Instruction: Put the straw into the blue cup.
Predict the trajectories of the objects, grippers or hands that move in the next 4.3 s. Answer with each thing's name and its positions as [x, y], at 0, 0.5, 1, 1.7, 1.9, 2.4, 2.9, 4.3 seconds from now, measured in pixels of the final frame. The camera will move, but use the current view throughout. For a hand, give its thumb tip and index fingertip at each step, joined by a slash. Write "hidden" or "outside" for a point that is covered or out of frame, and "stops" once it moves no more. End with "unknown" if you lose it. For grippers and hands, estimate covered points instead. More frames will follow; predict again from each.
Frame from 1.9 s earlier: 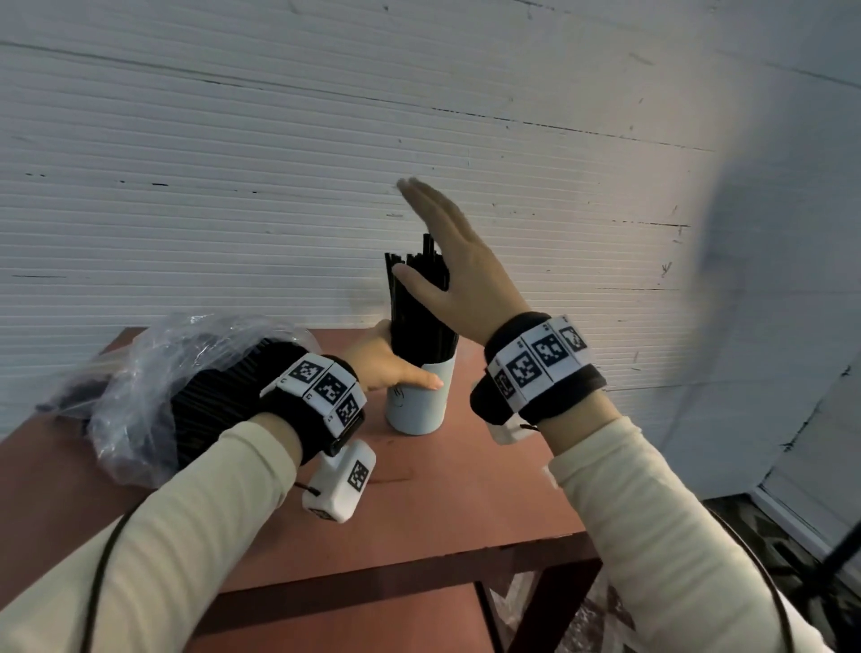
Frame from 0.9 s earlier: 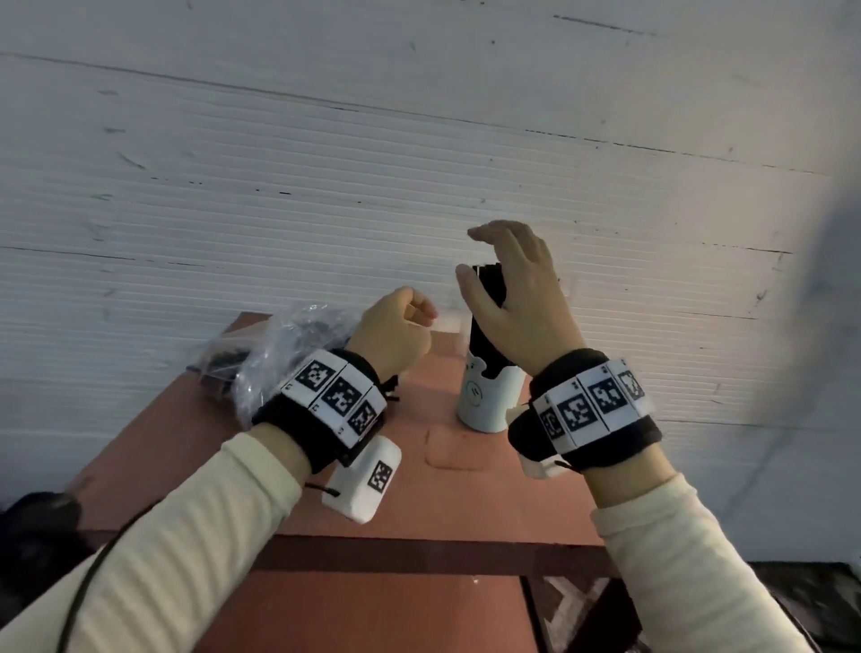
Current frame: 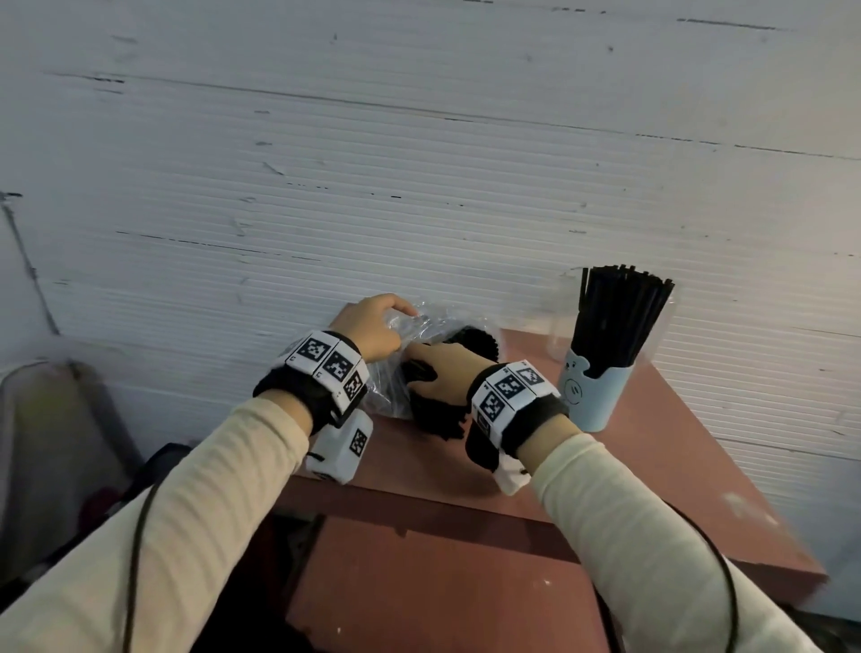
bundle of black straws: [428, 377] [434, 364] [469, 350] [551, 294] [574, 311] [554, 372] [569, 354] [669, 282]
left hand: [394, 345]/[419, 318] [395, 340]/[422, 309] [410, 336]/[420, 297] [573, 320]/[542, 329] [612, 331]/[590, 345] [597, 393]/[588, 378] [611, 381]/[579, 403] [621, 388]/[604, 329]
right hand: [412, 381]/[408, 357] [431, 366]/[409, 350] [477, 362]/[455, 349] [602, 243]/[603, 195] [601, 222]/[593, 186] [547, 312]/[543, 306] [576, 298]/[624, 212] [645, 255]/[664, 265]

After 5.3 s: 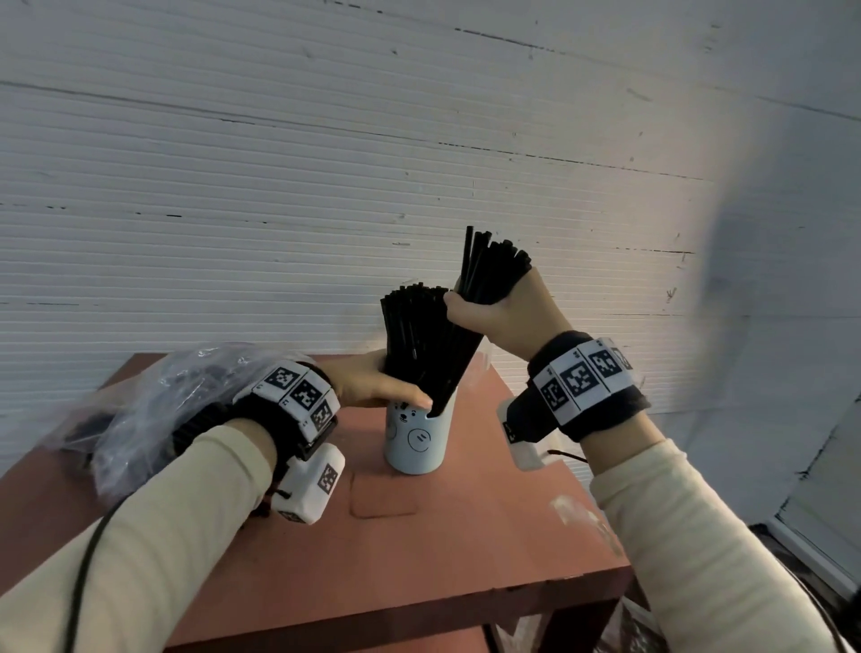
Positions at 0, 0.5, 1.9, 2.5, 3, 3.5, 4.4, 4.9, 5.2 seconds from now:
bundle of black straws: [471, 316] [465, 314] [432, 334] [428, 331] [428, 333] [429, 330] stops
left hand: [429, 411]/[443, 383] [427, 390]/[424, 367] [431, 415]/[417, 355] [430, 416]/[412, 353] [429, 416]/[411, 359] stops
right hand: [443, 293]/[472, 306] [441, 290]/[475, 307] [404, 314]/[434, 326] [416, 278]/[413, 239] [435, 282]/[431, 252] [442, 294]/[450, 250] [443, 309]/[451, 253] [451, 290]/[442, 278] [448, 299]/[441, 282]

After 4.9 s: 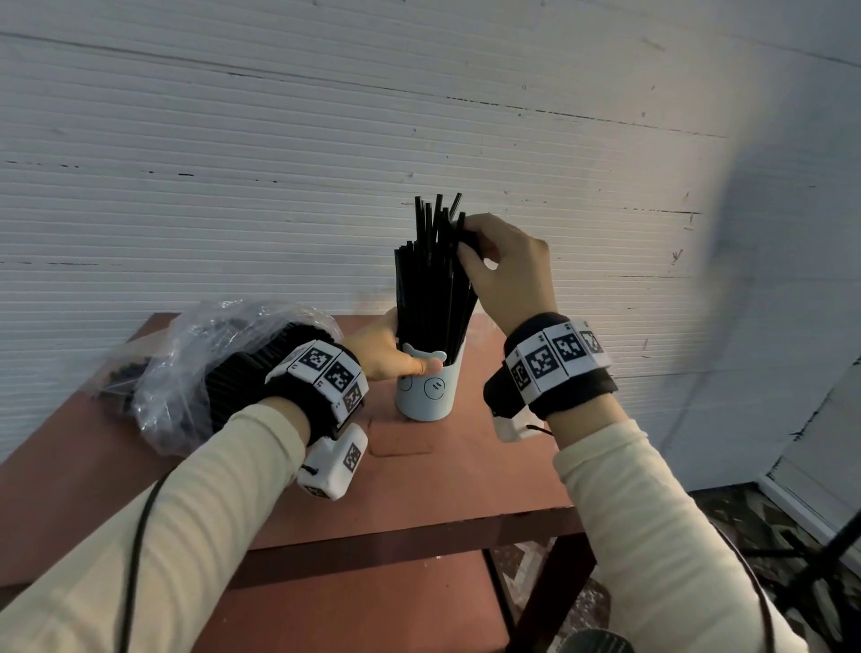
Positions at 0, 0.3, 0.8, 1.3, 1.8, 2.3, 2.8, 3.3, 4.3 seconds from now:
left hand: [437, 364]/[423, 312] [439, 366]/[425, 316] [437, 366]/[423, 317] [445, 372]/[428, 326] [442, 363]/[403, 319] stops
right hand: [464, 243]/[455, 231] [461, 251]/[453, 235] [465, 269]/[474, 271] [459, 296]/[471, 295] [449, 273]/[457, 277] [449, 311]/[456, 318] [436, 282]/[445, 295] [428, 273]/[442, 267] [445, 229]/[450, 219]

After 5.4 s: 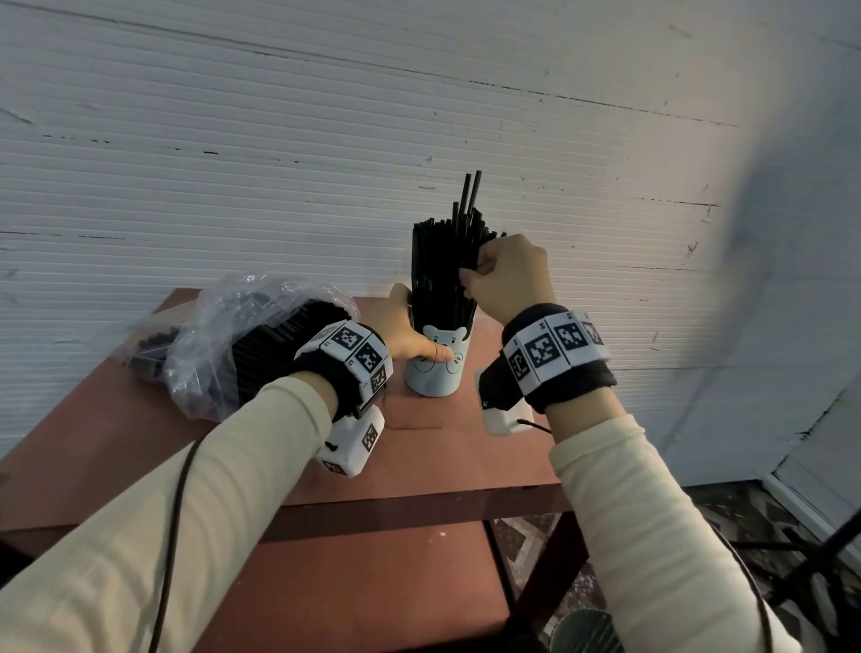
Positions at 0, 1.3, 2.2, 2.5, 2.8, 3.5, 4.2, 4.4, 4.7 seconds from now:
right hand: [462, 266]/[471, 281] [462, 241]/[459, 232] [470, 272]/[466, 273] [464, 244]/[454, 240] [455, 251]/[454, 249] [475, 180]/[488, 174] [473, 253]/[469, 252] [465, 268]/[462, 271] [468, 249]/[463, 263]

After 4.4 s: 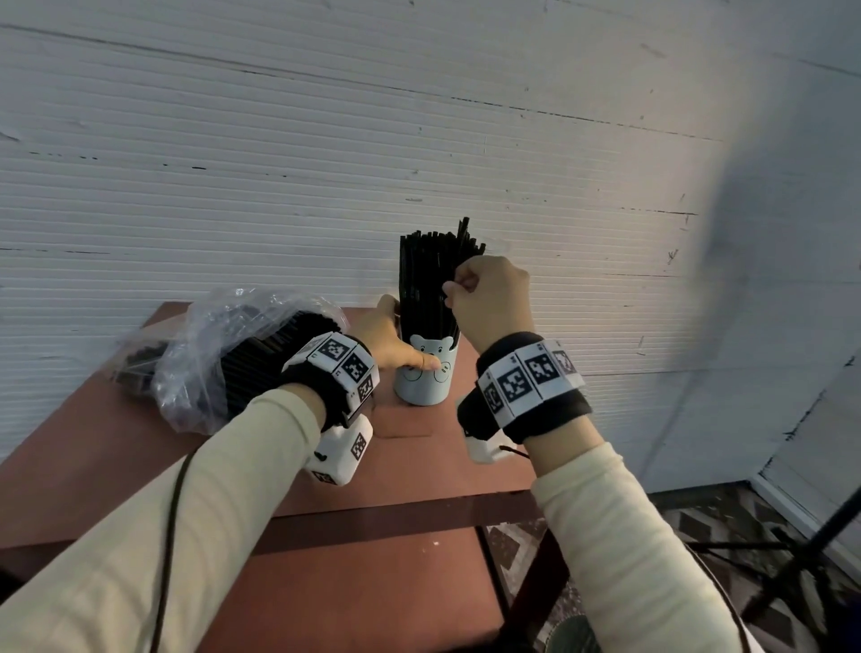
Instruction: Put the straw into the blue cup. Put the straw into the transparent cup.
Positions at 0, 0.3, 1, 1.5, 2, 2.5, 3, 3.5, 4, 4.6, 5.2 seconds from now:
light blue bear cup: [425, 370] [425, 371] [426, 372] [424, 371] [427, 370] [423, 367] [376, 349] [359, 312] stops
transparent plastic cup: hidden hidden hidden hidden hidden hidden [415, 271] [415, 271] [415, 271] [413, 276] [394, 313]
left hand: [437, 364]/[403, 314] [436, 363]/[402, 313] [438, 364]/[405, 314] [439, 365]/[406, 313] [441, 364]/[406, 314] [361, 287]/[356, 254] [260, 330]/[278, 292] [261, 305]/[276, 277] [276, 308]/[289, 279] [276, 309]/[289, 283] [231, 311]/[273, 282]
right hand: [451, 279]/[449, 281] [454, 260]/[449, 274] [449, 272]/[448, 297] [459, 245]/[468, 246] [453, 238]/[444, 225] [431, 302]/[482, 256] [372, 321]/[395, 302] [352, 286]/[384, 279] [413, 273]/[462, 272] [408, 272]/[446, 271] [403, 309]/[429, 292]

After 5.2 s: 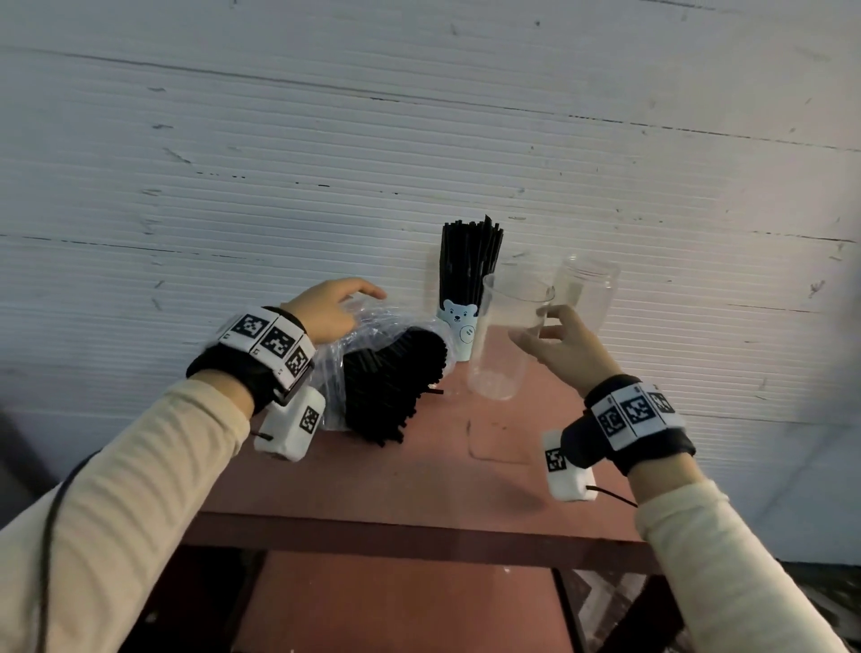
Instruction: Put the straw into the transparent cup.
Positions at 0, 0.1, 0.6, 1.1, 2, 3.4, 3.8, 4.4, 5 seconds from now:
transparent plastic cup: [506, 337] [499, 347] [485, 372] stops
bundle of black straws: hidden hidden hidden [354, 360] [355, 360] [461, 289] [481, 262] [452, 355] [465, 350]
left hand: [348, 320]/[386, 296] [348, 330]/[388, 300] [338, 347]/[372, 322] [305, 317]/[350, 294] [304, 330]/[350, 293] [500, 305]/[481, 316] [522, 274]/[509, 287] [488, 357]/[488, 345] [515, 365]/[492, 386]
right hand: [509, 331]/[534, 315] [503, 338]/[526, 320] [502, 316]/[543, 271] [333, 347]/[342, 353] [361, 367]/[344, 354] [469, 203]/[455, 153] [491, 163]/[486, 132] [428, 290]/[424, 257] [452, 285]/[510, 202]

